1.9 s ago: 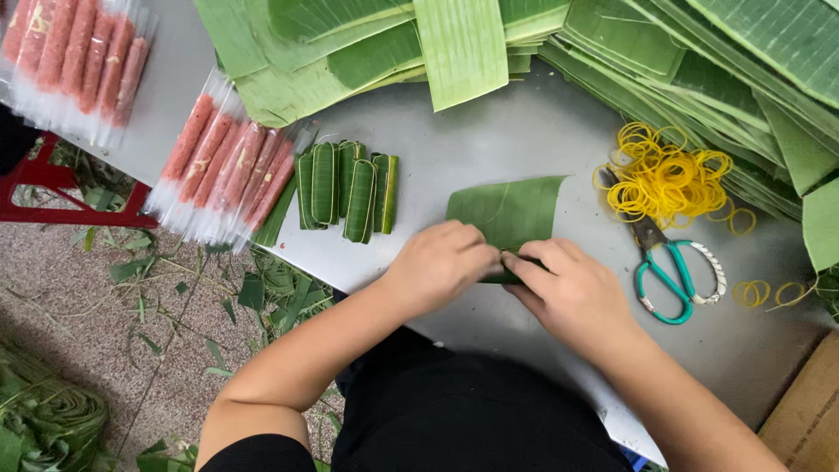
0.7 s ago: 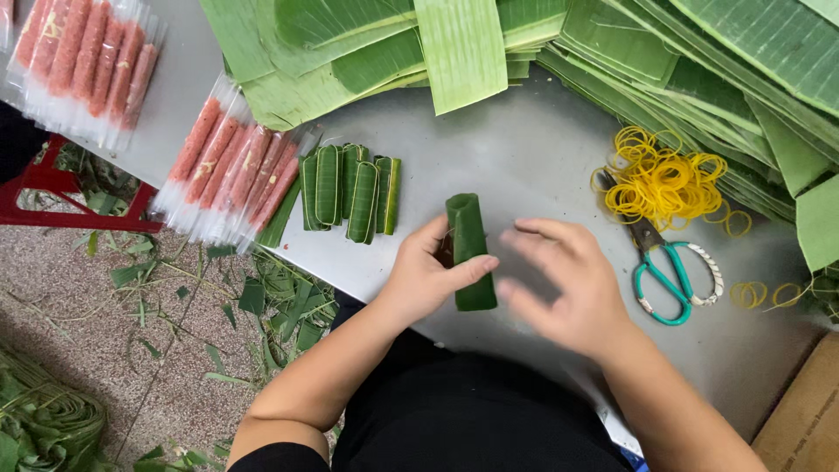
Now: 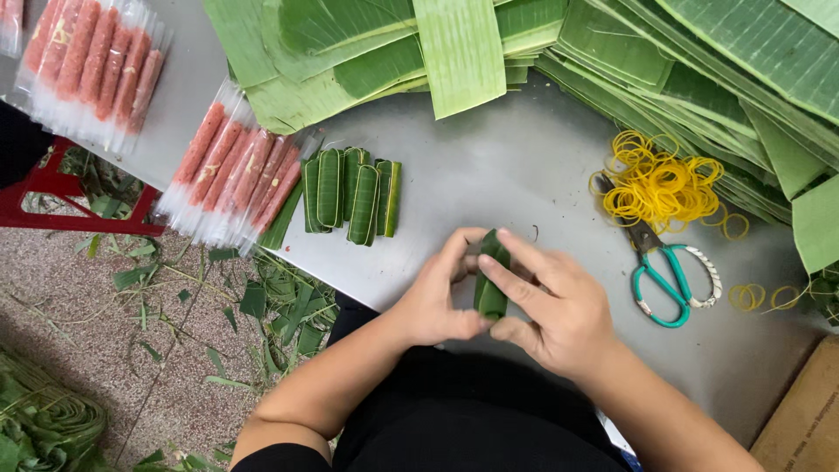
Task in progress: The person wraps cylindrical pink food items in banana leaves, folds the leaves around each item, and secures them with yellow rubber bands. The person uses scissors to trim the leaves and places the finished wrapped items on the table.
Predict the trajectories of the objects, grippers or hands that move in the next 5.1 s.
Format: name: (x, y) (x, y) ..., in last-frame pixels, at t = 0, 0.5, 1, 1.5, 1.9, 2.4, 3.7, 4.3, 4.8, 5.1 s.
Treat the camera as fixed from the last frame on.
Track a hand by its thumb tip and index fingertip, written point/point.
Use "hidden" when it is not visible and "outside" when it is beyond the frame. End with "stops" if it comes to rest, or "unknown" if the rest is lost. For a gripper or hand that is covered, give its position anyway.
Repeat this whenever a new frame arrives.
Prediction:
banana leaf wrapped roll: (492, 278) (502, 308) (509, 294) (522, 306) (509, 303) (486, 320) (470, 286) (488, 316) (335, 195) (326, 182)
single yellow rubber band: hidden hidden hidden hidden (672, 200) (546, 281) (472, 289) (507, 323) hidden hidden
bunch of broad banana leaf sheets: (771, 43) (771, 43) (771, 43) (771, 43) (771, 43) (771, 43) (771, 43) (771, 43) (737, 10) (746, 12)
left hand: (494, 321)/(496, 238) (488, 301)/(514, 291) (480, 343)/(508, 260) (512, 347)/(517, 263) (511, 352)/(502, 249) (470, 372)/(514, 268) (498, 329)/(458, 237) (477, 381)/(507, 265) (363, 239)/(330, 162) (347, 232)/(335, 169)
right hand: (486, 325)/(488, 259) (491, 311)/(491, 291) (527, 265)/(512, 245) (536, 270)/(521, 262) (666, 212)/(671, 212) (567, 270)/(556, 285) (498, 300)/(473, 272) (529, 268)/(507, 281) (780, 47)/(776, 45) outside

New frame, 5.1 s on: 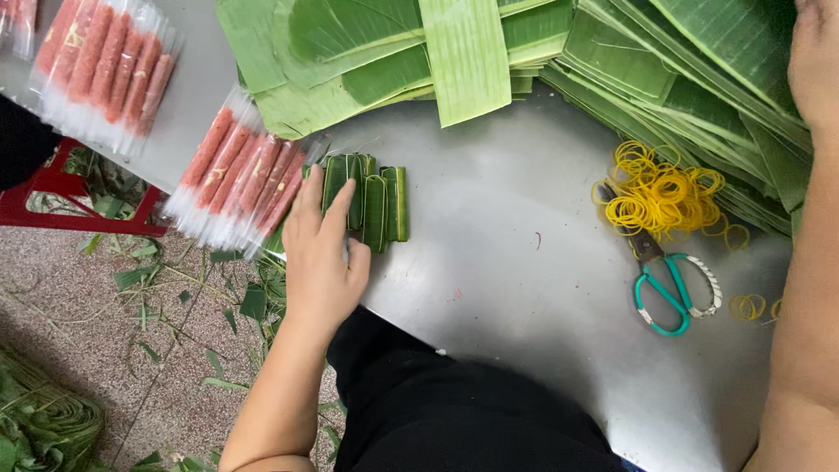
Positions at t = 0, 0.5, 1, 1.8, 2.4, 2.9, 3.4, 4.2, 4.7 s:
bunch of broad banana leaf sheets: (747, 39) (765, 35) (758, 36) (717, 101) (630, 145) (605, 147) (417, 38) (424, 19) (441, 11)
large dark green banana leaf sheet: hidden hidden hidden (582, 93) (405, 77) (532, 42) hidden hidden hidden
left hand: (354, 243)/(345, 181) (440, 269)/(461, 238) (455, 281)/(478, 256) (424, 184)/(456, 140) (459, 192)/(461, 172) (438, 216)/(436, 207) (301, 24)/outside (392, 82)/(396, 36) (398, 60)/(397, 16)
right hand: (803, 27)/(799, 22) (762, 77)/(784, 35) (814, 36)/(816, 24) (682, 178)/(664, 160) (719, 186)/(748, 147) (665, 176)/(677, 156) unknown

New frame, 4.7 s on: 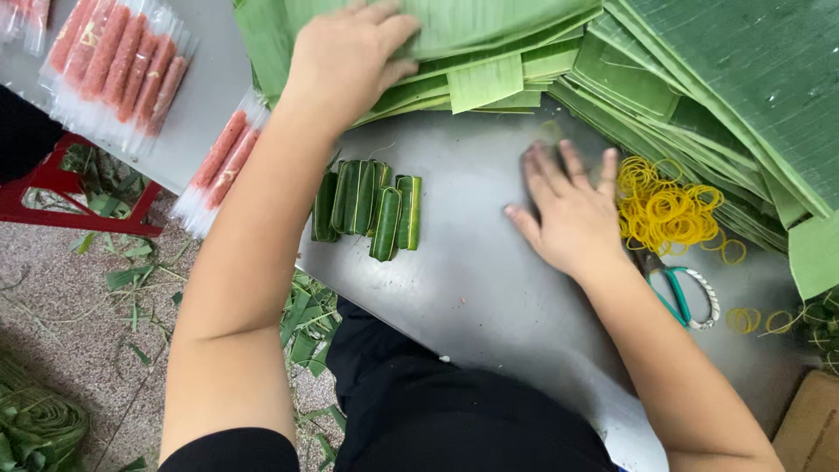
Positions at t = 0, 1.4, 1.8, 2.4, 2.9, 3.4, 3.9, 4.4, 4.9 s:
bunch of broad banana leaf sheets: (452, 20) hidden (605, 154) (612, 168) (580, 169) (547, 175) (525, 186) (409, 169) (481, 218)
narrow banana leaf strips: hidden hidden hidden hidden hidden hidden hidden (664, 195) (820, 311)
pile of yellow rubber bands: (665, 210) (645, 215) stops
right hand: (515, 211)/(534, 162) (519, 285)/(520, 241) (629, 207)/(596, 184) (593, 245)/(592, 213) (584, 279)/(573, 288) (507, 302)/(507, 292) (585, 264)/(586, 231) (647, 300)/(613, 303) outside/(824, 280)

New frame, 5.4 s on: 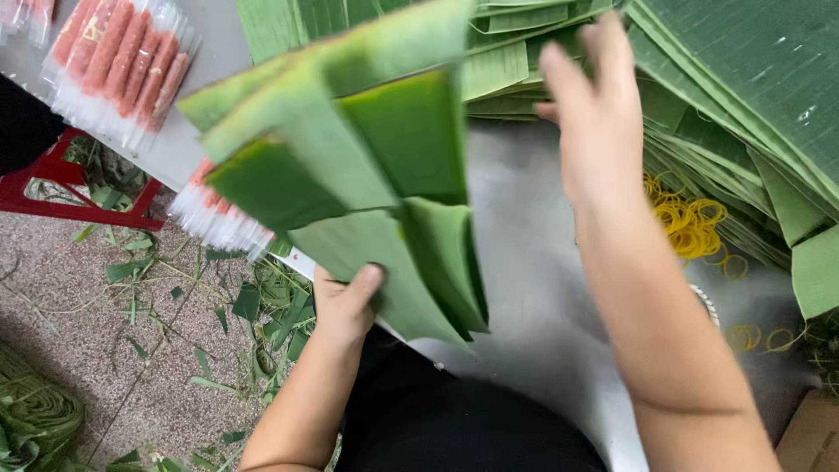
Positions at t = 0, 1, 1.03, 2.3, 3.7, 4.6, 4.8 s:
bunch of broad banana leaf sheets: (374, 197) (445, 240) (441, 241) (349, 216) (460, 230) (500, 244) (483, 229)
left hand: (383, 267)/(380, 234) (422, 309)/(432, 272) (417, 309)/(430, 272) (357, 279)/(372, 226) (462, 287)/(471, 248) (460, 242)/(464, 222) (460, 245)/(468, 242)
right hand: (568, 48)/(593, 10) (464, 61)/(464, 81) (451, 47)/(450, 79) (566, 323)/(539, 230) (564, 335)/(565, 262) (574, 319)/(590, 293) (644, 321)/(670, 298)

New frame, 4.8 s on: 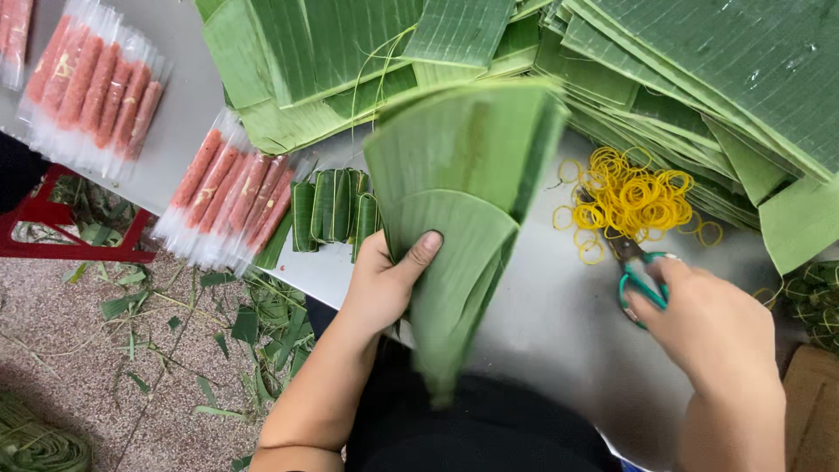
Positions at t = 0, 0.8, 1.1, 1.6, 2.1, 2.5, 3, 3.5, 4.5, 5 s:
teal-handled scissors: (634, 260) (703, 325) (524, 319) (389, 335) (360, 367) (333, 384) (308, 394) (511, 274) (601, 272) (601, 272)
bunch of broad banana leaf sheets: (456, 223) (450, 277) (405, 317) (294, 377) (266, 411) (261, 421) (249, 452) (148, 347) (459, 268) (466, 261)
narrow banana leaf strips: (461, 30) (461, 30) (461, 30) (461, 30) (461, 30) (461, 30) (461, 30) (470, 21) (489, 0) (418, 186)
left hand: (435, 240)/(444, 236) (427, 261)/(422, 251) (381, 301)/(380, 277) (281, 354)/(282, 340) (259, 396)/(269, 390) (265, 408)/(276, 402) (250, 424)/(263, 395) (247, 392)/(252, 388) (497, 301)/(494, 247) (426, 187)/(448, 175)
right hand: (624, 297)/(647, 272) (683, 394)/(725, 311) (519, 385)/(527, 305) (396, 383)/(411, 325) (365, 426)/(372, 356) (335, 441)/(372, 386) (314, 434)/(363, 399) (507, 307)/(526, 281) (500, 47)/(483, 4) (481, 51)/(479, 48)

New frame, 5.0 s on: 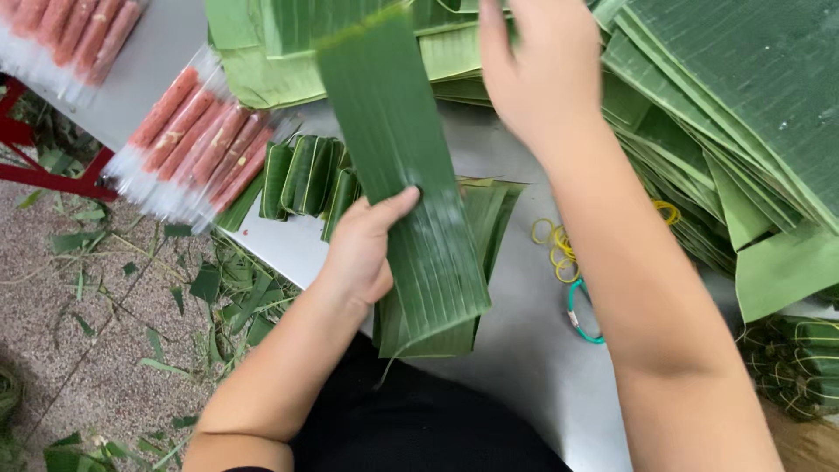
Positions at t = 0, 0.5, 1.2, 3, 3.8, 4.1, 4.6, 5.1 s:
narrow banana leaf strips: (404, 184) (404, 197) (308, 131) (129, 214) (389, 329) (395, 383) (485, 285) (451, 269)
left hand: (412, 190)/(437, 178) (396, 179)/(441, 175) (282, 103)/(326, 98) (136, 209)/(146, 182) (362, 276)/(406, 279) (423, 362)/(419, 350) (394, 320)/(379, 288) (236, 293)/(228, 289)

